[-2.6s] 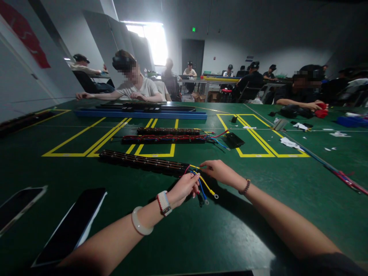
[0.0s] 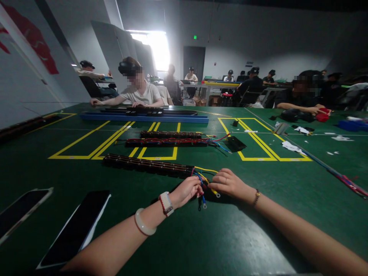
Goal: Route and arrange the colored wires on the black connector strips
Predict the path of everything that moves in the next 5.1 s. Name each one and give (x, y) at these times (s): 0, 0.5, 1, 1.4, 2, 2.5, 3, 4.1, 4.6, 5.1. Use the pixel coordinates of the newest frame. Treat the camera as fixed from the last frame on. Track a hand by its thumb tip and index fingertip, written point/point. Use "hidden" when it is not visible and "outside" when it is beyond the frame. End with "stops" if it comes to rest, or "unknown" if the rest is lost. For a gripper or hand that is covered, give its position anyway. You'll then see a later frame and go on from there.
left hand: (203, 182)/(204, 183) (206, 184)/(205, 183) (205, 182)/(206, 183) (202, 180)/(200, 189) (197, 182)/(193, 183) (182, 167)/(182, 168) (204, 186)/(207, 181) (200, 176)/(204, 178) (199, 173)/(201, 182) (201, 176)/(203, 183)
right hand: (216, 187)/(208, 186) (177, 163)/(178, 162) (197, 158)/(195, 155) (204, 172)/(205, 171) (203, 167)/(204, 167) (203, 169)/(203, 168) (204, 169)/(204, 169) (203, 175)/(203, 178) (198, 182)/(199, 179) (205, 170)/(212, 174)

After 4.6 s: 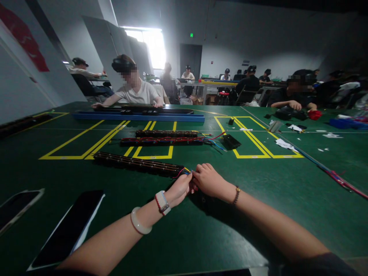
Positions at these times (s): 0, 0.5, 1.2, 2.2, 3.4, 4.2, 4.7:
left hand: (195, 171)/(196, 180) (196, 174)/(198, 181) (195, 174)/(197, 177) (197, 180)/(199, 183) (191, 175)/(191, 173) (184, 176)/(184, 176) (193, 181)/(189, 180)
right hand: (194, 180)/(195, 177) (200, 168)/(208, 171) (201, 182)/(196, 181) (178, 164)/(177, 159) (200, 167)/(198, 165) stops

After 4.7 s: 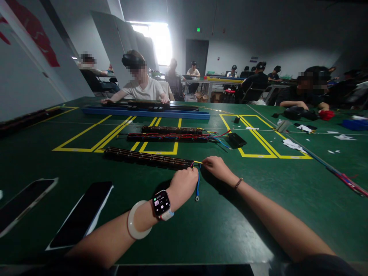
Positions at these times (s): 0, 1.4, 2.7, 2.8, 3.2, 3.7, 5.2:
left hand: (198, 177)/(194, 176) (212, 189)/(206, 190) (201, 173)/(202, 176) (201, 173)/(202, 175) (201, 177)/(204, 176) (202, 174)/(203, 179) (201, 183)/(203, 179)
right hand: (204, 165)/(203, 165) (204, 166)/(203, 166) (205, 178)/(201, 170) (204, 175)/(201, 169) (204, 178)/(201, 171) (206, 162)/(209, 163) (184, 162)/(182, 161)

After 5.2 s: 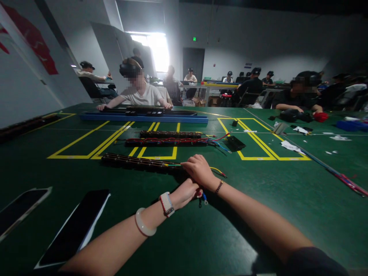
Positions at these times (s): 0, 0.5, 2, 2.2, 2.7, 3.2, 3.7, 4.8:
black connector strip with yellow and blue wires: (148, 164) (148, 164) (147, 163) (148, 164) (150, 164) (147, 158) (155, 148) (154, 145)
black connector strip with red wires: (166, 142) (166, 142) (166, 142) (166, 142) (166, 142) (166, 142) (166, 142) (157, 139)
black connector strip with orange and yellow wiring: (171, 134) (171, 134) (171, 134) (171, 134) (171, 134) (171, 134) (171, 134) (163, 134)
left hand: (201, 188)/(203, 184) (203, 180)/(203, 185) (206, 187)/(209, 180) (203, 186)/(211, 181) (160, 166)/(164, 160) (154, 168)/(157, 161) (155, 169)/(158, 162) (156, 170)/(160, 168)
right hand: (184, 167)/(182, 166) (205, 169)/(204, 164) (206, 167)/(204, 166) (206, 167)/(204, 166) (181, 175)/(186, 163) (181, 159)/(186, 153) (182, 150)/(187, 138) (174, 148)/(176, 138)

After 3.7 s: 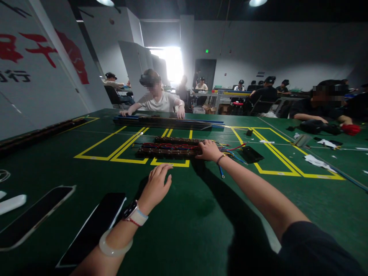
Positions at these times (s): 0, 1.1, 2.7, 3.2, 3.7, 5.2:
black connector strip with yellow and blue wires: (169, 153) (168, 150) hidden (297, 166) (286, 164) (160, 168)
black connector strip with red wires: (175, 147) (171, 144) hidden (307, 165) stops
black connector strip with orange and yellow wiring: (181, 141) (177, 140) hidden (313, 164) stops
right hand: (196, 158)/(200, 145) (187, 155)/(189, 144) unknown

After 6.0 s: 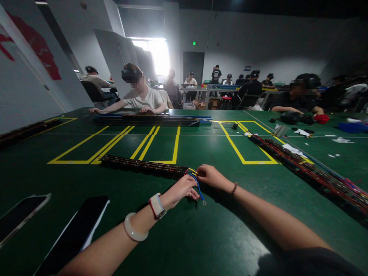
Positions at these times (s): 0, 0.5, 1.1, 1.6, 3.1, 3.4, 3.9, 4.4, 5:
left hand: (198, 182)/(197, 183) (199, 179)/(199, 182) (194, 179)/(198, 183) (193, 178)/(197, 181) (195, 181)/(196, 186) (192, 182)/(188, 188) (192, 183)/(187, 185) (177, 169)/(179, 170) (192, 185)/(195, 186)
right hand: (198, 177)/(198, 176) (196, 178)/(190, 177) (197, 168)/(203, 168) (200, 181)/(196, 180) (199, 172)/(199, 169) (199, 170)/(200, 170) stops

